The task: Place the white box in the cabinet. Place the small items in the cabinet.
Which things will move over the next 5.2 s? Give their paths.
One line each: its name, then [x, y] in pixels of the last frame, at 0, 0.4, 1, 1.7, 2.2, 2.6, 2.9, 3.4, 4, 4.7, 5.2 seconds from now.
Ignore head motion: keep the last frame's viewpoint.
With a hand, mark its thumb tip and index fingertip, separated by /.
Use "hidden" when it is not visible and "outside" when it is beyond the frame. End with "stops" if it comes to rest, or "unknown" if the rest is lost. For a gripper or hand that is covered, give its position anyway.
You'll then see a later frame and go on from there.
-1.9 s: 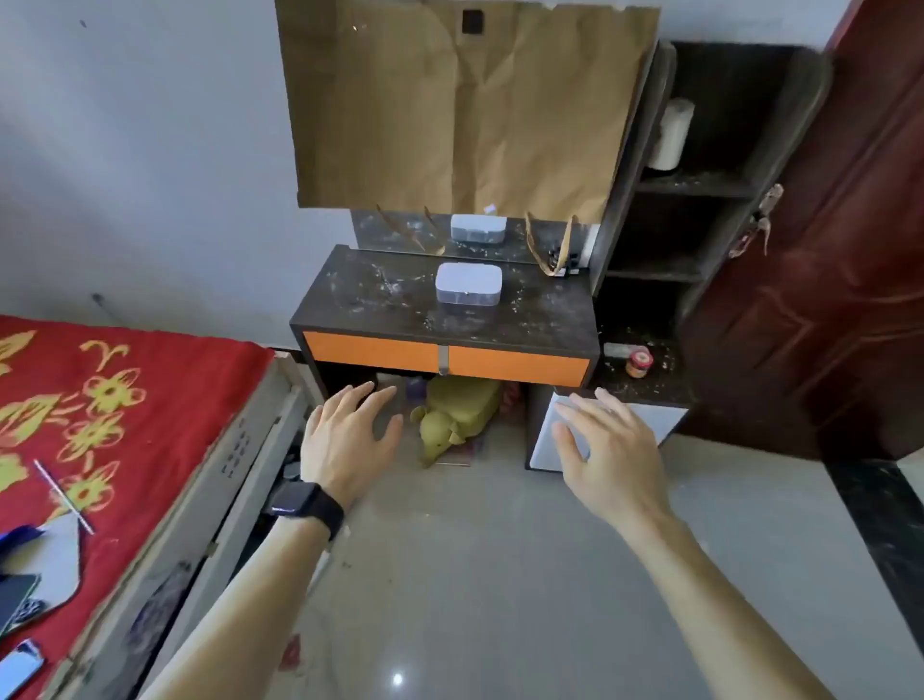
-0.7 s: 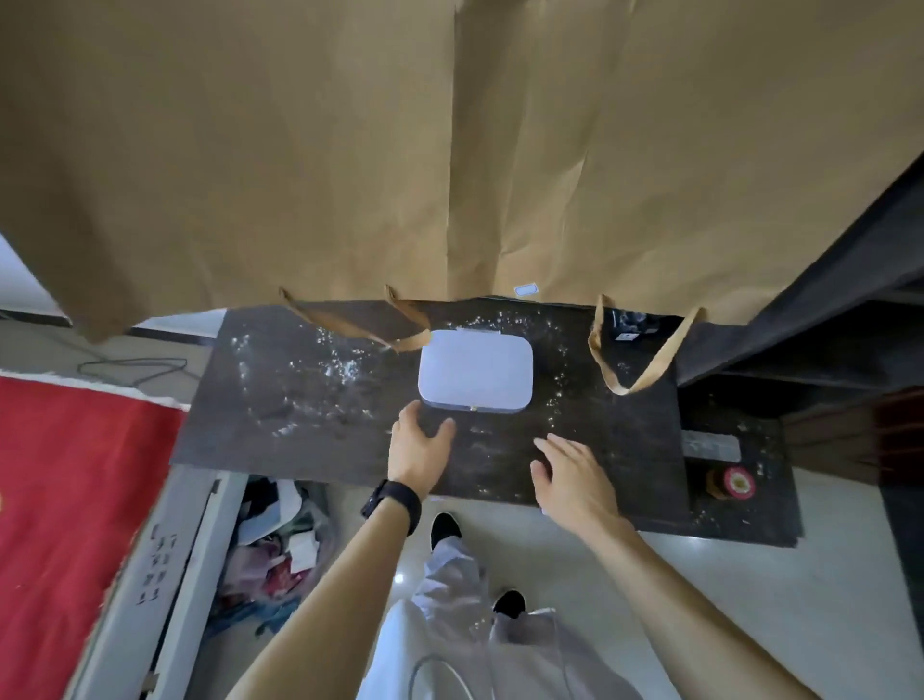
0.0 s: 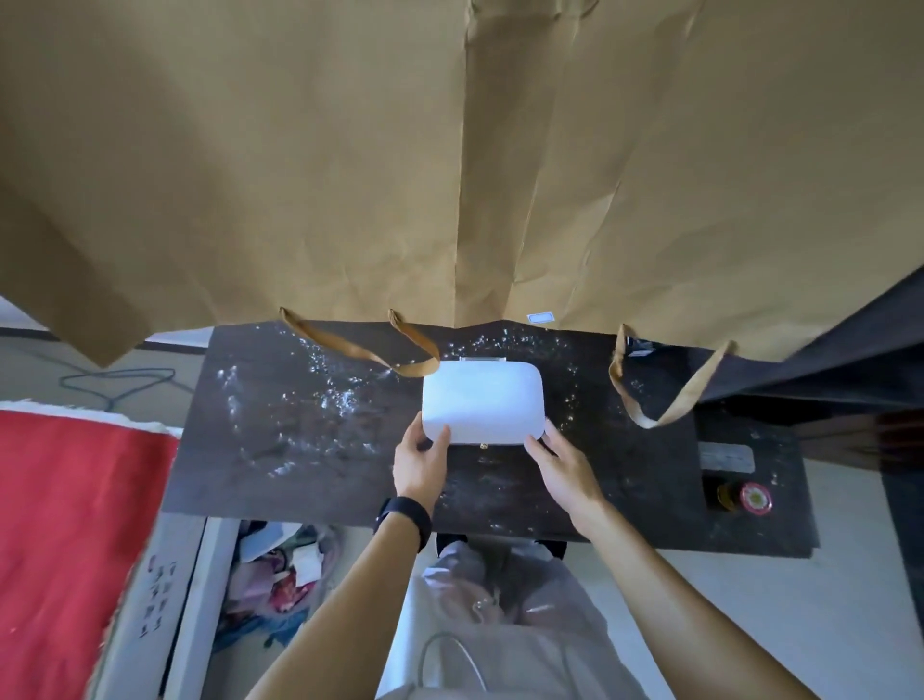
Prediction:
white rounded box: [482, 401] [535, 437] [829, 470] [821, 356] [833, 356] [826, 352] [837, 355] [851, 362] stops
small jar with pink flower lid: [748, 498] [748, 498] [748, 498] [748, 498] [748, 498] [748, 498] [748, 498] [748, 498] [783, 523] [909, 566] outside
flat clear plastic case: [726, 458] [726, 458] [726, 458] [726, 458] [726, 458] [726, 458] [726, 458] [726, 458] [736, 458] [744, 463] [815, 402]
left hand: [447, 426]/[434, 410] [501, 460]/[478, 434] [822, 439]/[780, 395] outside/[912, 308] outside/[905, 310] outside/[923, 312] outside [732, 544]/[712, 499] [757, 511]/[747, 465] [769, 494]/[735, 475] [875, 438]/[813, 427]
right hand: [527, 433]/[535, 413] [579, 467]/[590, 456] [879, 521]/[855, 511] [879, 374]/[881, 371] [825, 398]/[850, 358] [827, 398]/[837, 365] [834, 398]/[842, 363] [769, 531]/[790, 488] [780, 536]/[791, 506] [901, 582]/[914, 554] outside

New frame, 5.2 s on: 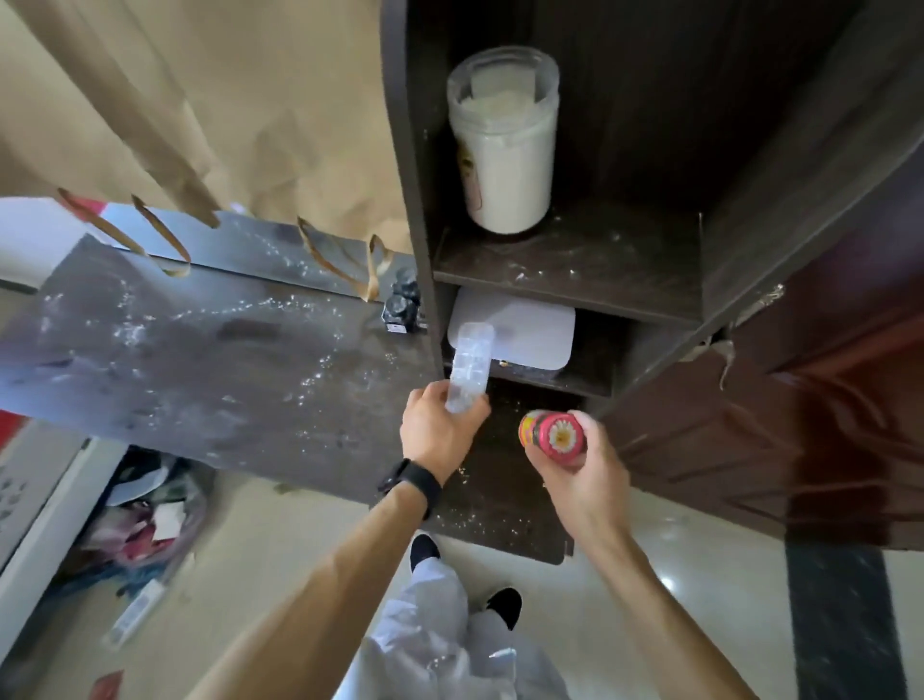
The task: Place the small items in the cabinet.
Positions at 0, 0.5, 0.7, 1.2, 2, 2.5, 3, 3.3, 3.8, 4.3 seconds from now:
small jar with pink flower lid: [554, 434] [514, 330] stops
flat clear plastic case: [469, 367] [463, 331] stops
black ink bottle: [399, 312] [399, 312] [399, 312] [399, 312] [399, 312] [395, 309] [362, 333] [276, 357] [269, 362] [521, 420]
small clear glass bottle with black cap: [427, 316] [427, 316] [427, 316] [427, 316] [427, 316] [427, 316] [427, 316] [425, 316] [405, 339] [560, 537]
left hand: [485, 396]/[458, 388] [466, 359]/[455, 358] [462, 351]/[461, 359] [462, 339]/[471, 351] [397, 390]/[376, 377] [407, 333]/[384, 302] [376, 349]/[359, 328] [295, 371]/[274, 348] [290, 380]/[271, 354] [539, 448]/[521, 406]
right hand: [526, 449]/[565, 418] [495, 344]/[534, 315] [488, 342]/[532, 319] [489, 347]/[523, 327] [446, 439]/[448, 413] [381, 449]/[409, 409] [389, 398]/[410, 383] [391, 319]/[434, 318] [386, 332]/[406, 346] [541, 524]/[551, 533]

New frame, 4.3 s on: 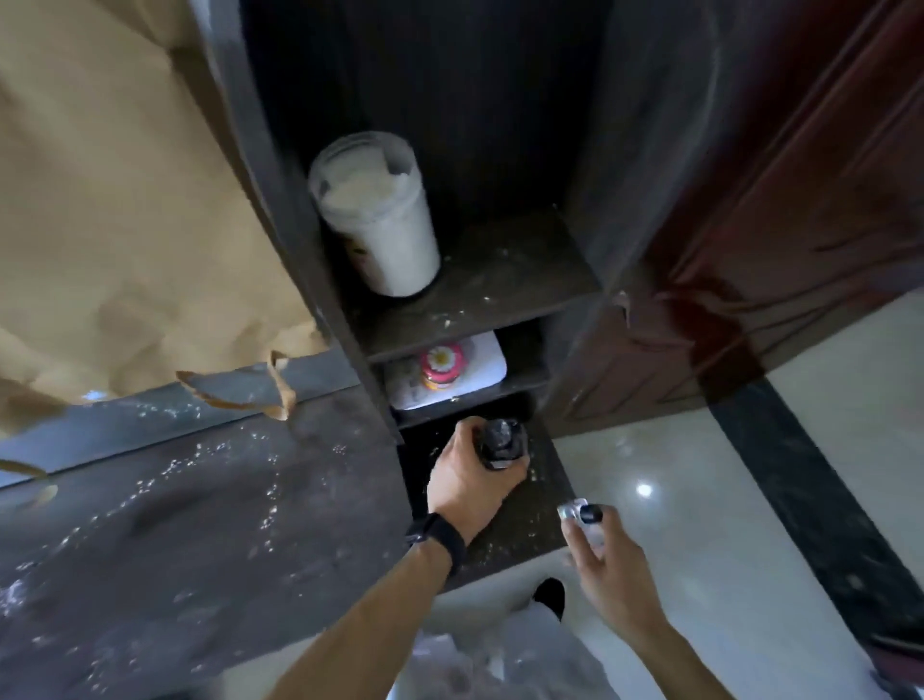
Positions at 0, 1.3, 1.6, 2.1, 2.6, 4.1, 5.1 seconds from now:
black ink bottle: [501, 443] [536, 344] [526, 326] [521, 332] [521, 332] hidden hidden
small clear glass bottle with black cap: [582, 520] [659, 478] [664, 486] [539, 393] [526, 369] [530, 340] [601, 405]
left hand: [528, 458]/[492, 430] [555, 403]/[533, 353] [547, 374]/[525, 322] [486, 419]/[477, 342] [454, 405]/[447, 333] [469, 390]/[447, 332] outside/[774, 650]
right hand: [563, 521]/[574, 522] [653, 487]/[652, 483] [653, 494]/[657, 490] [531, 393]/[552, 398] [515, 397]/[547, 392] [522, 395]/[527, 354] outside

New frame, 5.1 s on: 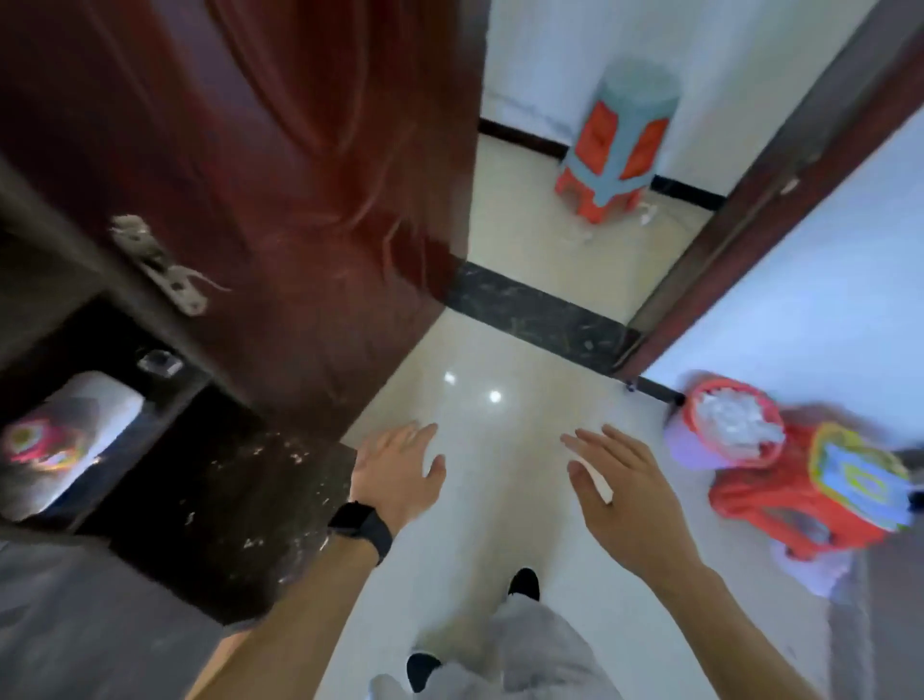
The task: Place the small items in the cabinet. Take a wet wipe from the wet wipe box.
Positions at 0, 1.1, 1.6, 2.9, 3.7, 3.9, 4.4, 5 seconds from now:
white wet wipe: hidden hidden hidden hidden hidden [849, 480] [896, 472] outside
left hand: [440, 452]/[435, 420] [916, 456]/[904, 453] [882, 463]/[877, 457] [829, 462]/[841, 457] [830, 469]/[839, 460] [838, 473]/[841, 461] [845, 477]/[843, 462] [851, 484]/[857, 481]
right hand: [576, 465]/[565, 442] outside [899, 497]/[879, 500] [869, 478]/[873, 485] [858, 477]/[853, 480] [857, 488]/[854, 488] [918, 476]/[913, 478] outside

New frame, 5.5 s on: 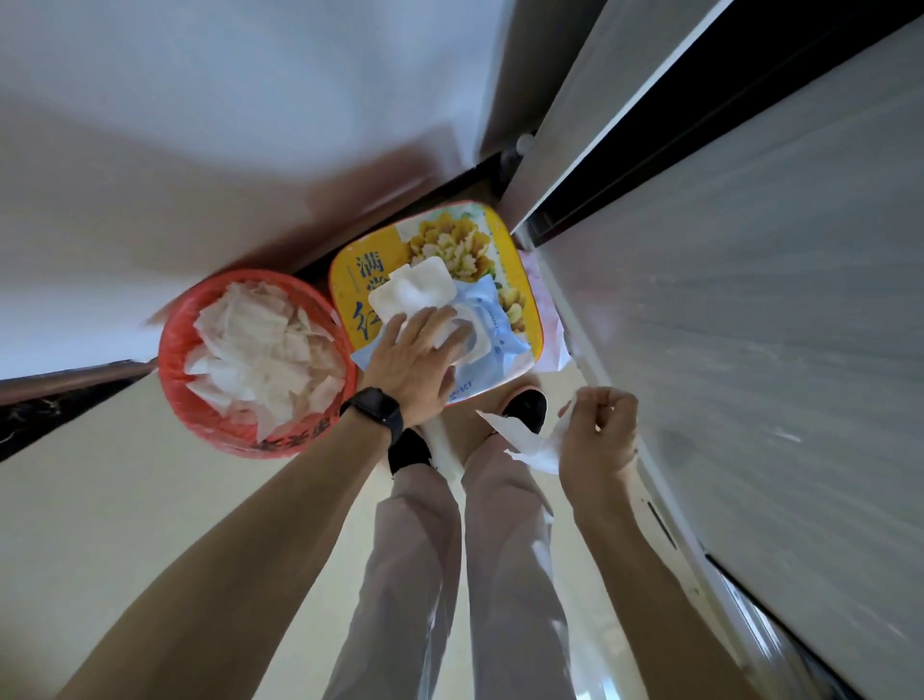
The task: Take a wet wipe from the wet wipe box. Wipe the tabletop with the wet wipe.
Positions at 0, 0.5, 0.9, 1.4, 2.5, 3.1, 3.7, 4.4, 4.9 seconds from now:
blue wet wipe pack with flip lid: [450, 343] [452, 340] [440, 343] [445, 362] [445, 362] [445, 362] hidden hidden hidden
white wet wipe: [530, 440] [550, 432] [556, 427] [580, 427] hidden hidden hidden hidden hidden
left hand: [444, 372]/[460, 327] [440, 354]/[446, 335] [450, 402]/[454, 349] [587, 456]/[574, 400] unknown
right hand: [590, 392]/[586, 399] [601, 382]/[599, 388] [597, 376]/[598, 384] [635, 391]/[635, 402] unknown

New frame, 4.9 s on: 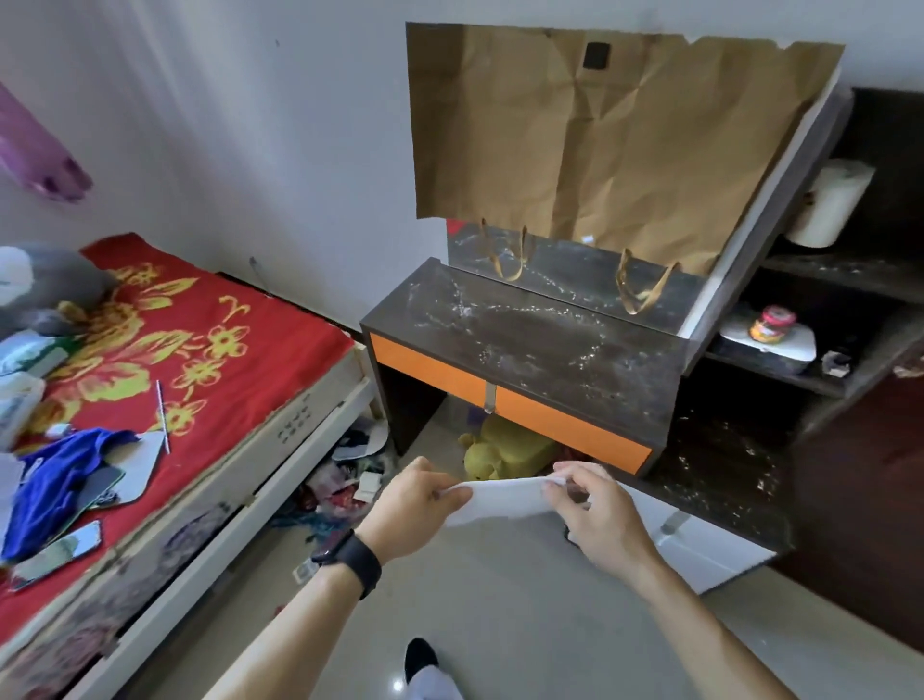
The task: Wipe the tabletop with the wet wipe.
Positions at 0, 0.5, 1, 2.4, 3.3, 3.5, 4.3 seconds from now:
white wet wipe: [504, 498] [437, 356] [402, 316] [390, 289] [435, 277] [428, 274] [448, 273]
left hand: [465, 486]/[443, 510] [411, 353]/[409, 359] [379, 322]/[379, 329] [365, 332]/[362, 333] [398, 291]/[397, 283] [399, 299]/[399, 284] [398, 301]/[398, 287]
right hand: [547, 484]/[542, 490] [471, 341]/[469, 348] [424, 301]/[420, 299] [385, 299]/[391, 287] [422, 286]/[434, 277] [413, 269]/[423, 271] [437, 274]/[452, 268]

